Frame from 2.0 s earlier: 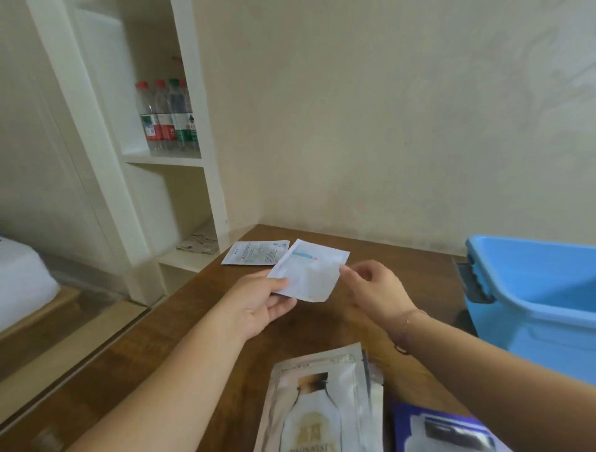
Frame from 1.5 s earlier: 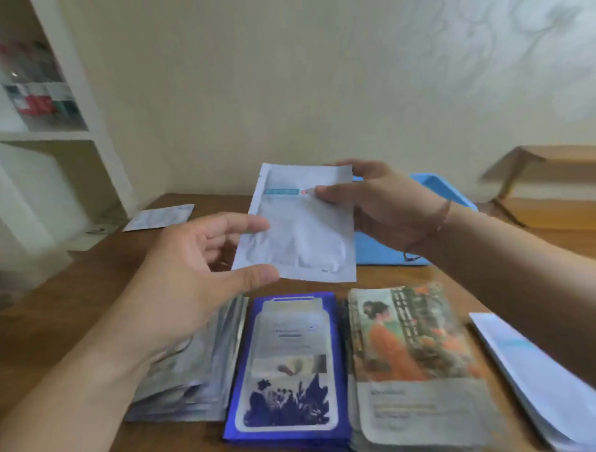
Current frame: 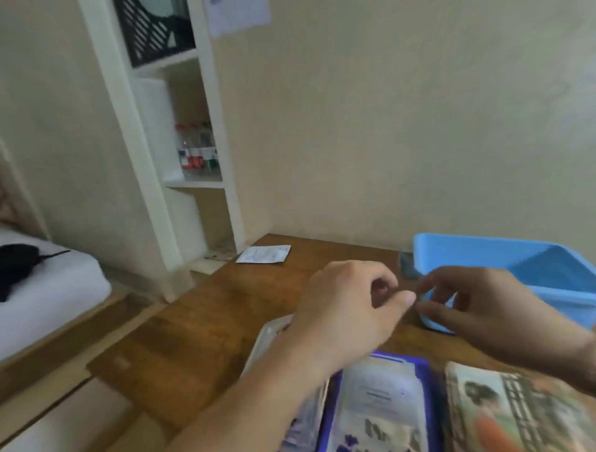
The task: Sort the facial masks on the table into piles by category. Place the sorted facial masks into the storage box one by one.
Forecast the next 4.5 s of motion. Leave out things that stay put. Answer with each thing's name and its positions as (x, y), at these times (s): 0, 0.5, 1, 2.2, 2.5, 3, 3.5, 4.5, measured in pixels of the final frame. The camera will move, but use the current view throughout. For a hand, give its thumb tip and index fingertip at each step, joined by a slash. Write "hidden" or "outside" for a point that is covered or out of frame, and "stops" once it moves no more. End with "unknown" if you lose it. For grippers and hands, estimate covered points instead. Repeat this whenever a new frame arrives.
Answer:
white mask packet with teal label: (264, 253) (264, 253) (258, 251) outside outside outside outside hidden
stack of silver bottle-print mask packets: (284, 382) (284, 382) (284, 382) (284, 382) (284, 382) (284, 382) (284, 382) (281, 369)
left hand: (418, 289)/(401, 282) (260, 272)/(257, 260) (256, 270)/(246, 251) outside outside outside outside (290, 340)/(272, 314)
right hand: (414, 310)/(418, 307) (296, 264)/(290, 264) (274, 252)/(277, 254) outside outside outside outside (310, 308)/(315, 329)

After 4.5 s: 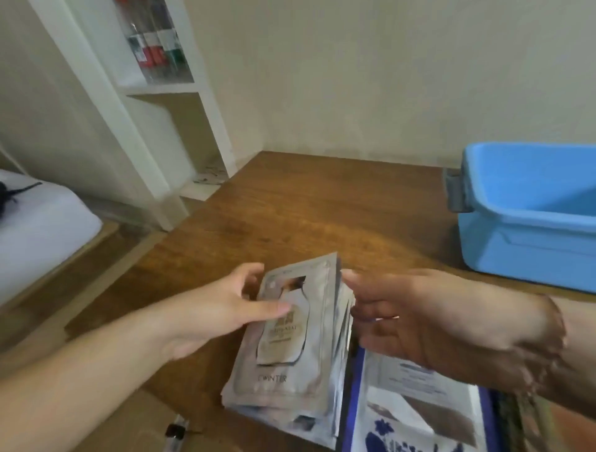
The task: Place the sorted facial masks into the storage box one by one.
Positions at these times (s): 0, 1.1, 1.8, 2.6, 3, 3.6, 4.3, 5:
stack of silver bottle-print mask packets: (291, 340) (297, 359) (283, 333) (295, 249) (295, 247) (532, 133) (590, 210) (547, 237)
left hand: (299, 310)/(273, 263) (304, 336)/(282, 299) (283, 292)/(271, 265) (268, 199)/(268, 222) (276, 218)/(279, 219) (545, 17)/(485, 99) outside/(540, 121) (552, 211)/(525, 124)
right hand: (329, 282)/(332, 290) (294, 335)/(299, 346) (283, 298)/(294, 297) (298, 218)/(301, 212) (297, 203)/(306, 192) outside outside (573, 211)/outside

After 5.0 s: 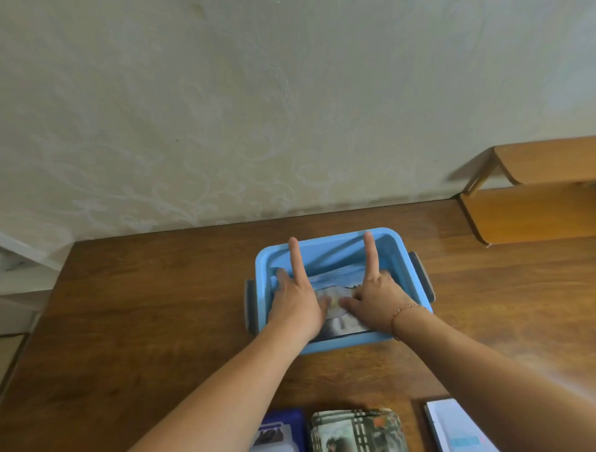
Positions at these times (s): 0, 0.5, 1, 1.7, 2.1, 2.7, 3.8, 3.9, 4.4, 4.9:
left hand: (328, 294)/(292, 235) (342, 331)/(327, 281) (336, 330)/(330, 277) (328, 329)/(325, 278) (328, 327)/(325, 270) (325, 331)/(328, 271) (332, 323)/(320, 295) (333, 323)/(322, 292) (332, 315)/(322, 299) (346, 304)/(339, 267)
right hand: (338, 296)/(372, 228) (361, 319)/(363, 293) (359, 322)/(355, 291) (355, 309)/(329, 295) (378, 313)/(346, 290) (360, 308)/(337, 283) (356, 310)/(334, 275) (358, 311)/(332, 275) (354, 315)/(337, 283) (385, 257)/(386, 242)

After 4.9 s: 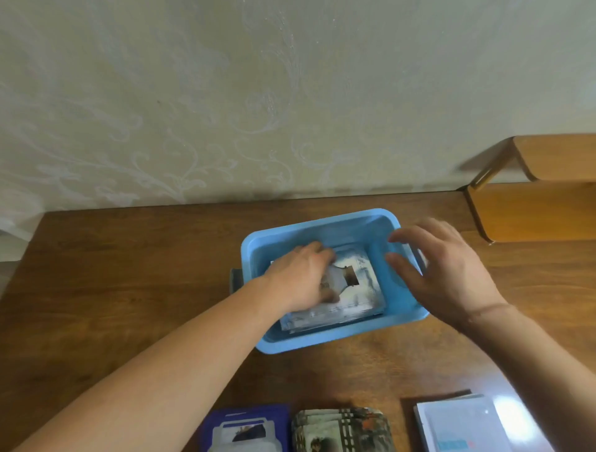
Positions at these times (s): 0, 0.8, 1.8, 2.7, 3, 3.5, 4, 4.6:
stack of silver bottle-print mask packets: (331, 289) (319, 292) (311, 294) (306, 292) stops
stack of purple-bordered mask packets: (246, 431) (246, 431) (246, 431) outside outside outside outside (281, 336)
left hand: (341, 299)/(335, 258) (345, 318)/(383, 292) (364, 311)/(364, 298) outside outside outside outside (225, 316)/(210, 293)
right hand: (389, 253)/(391, 236) (411, 294)/(392, 256) (406, 293)/(386, 257) (239, 415)/(245, 393) (220, 435)/(246, 396) outside/(239, 425) (220, 446)/(221, 434) (318, 300)/(322, 287)

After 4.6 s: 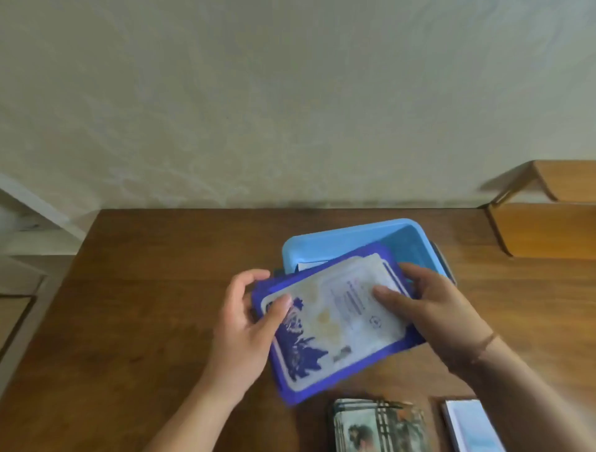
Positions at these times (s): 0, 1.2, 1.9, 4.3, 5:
stack of purple-bordered mask packets: (335, 320) (342, 284) (342, 287) (389, 303) (389, 303)
stack of mask packets illustrated with a woman in orange: (380, 427) (380, 427) (380, 427) (395, 346) (352, 278)
left hand: (289, 298)/(274, 279) (354, 314)/(354, 277) (363, 311)/(369, 265) (397, 368)/(376, 280) (342, 260)/(343, 241)
right hand: (369, 289)/(369, 280) (376, 275)/(373, 259) (378, 257)/(377, 251) (429, 364)/(391, 333) (355, 282)/(356, 275)

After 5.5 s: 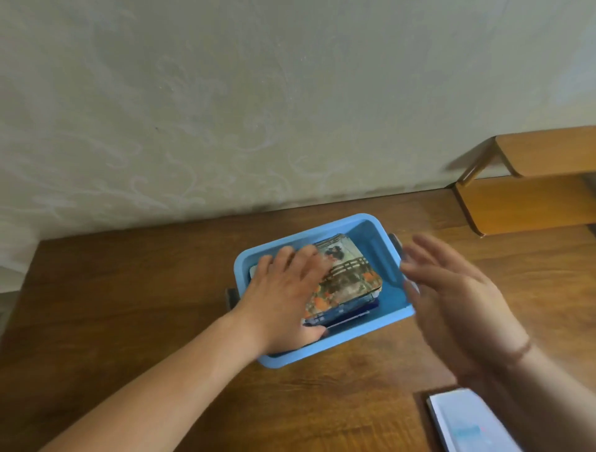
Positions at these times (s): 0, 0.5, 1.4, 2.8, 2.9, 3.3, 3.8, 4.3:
stack of mask packets illustrated with a woman in orange: (321, 281) (313, 281) (314, 284) (276, 267) stops
stack of white mask packets: (470, 424) (470, 424) (470, 424) outside outside outside (374, 315) (309, 281)
left hand: (331, 324)/(336, 253) (342, 321)/(345, 256) (336, 322)/(345, 255) outside outside outside/(457, 431) (350, 326)/(346, 291) (281, 273)/(275, 254)
right hand: (397, 267)/(400, 233) (343, 285)/(336, 234) (425, 237)/(419, 210) (503, 429)/(502, 428) (494, 444)/(501, 432) outside/(501, 443) (432, 305)/(408, 271) (340, 276)/(342, 252)

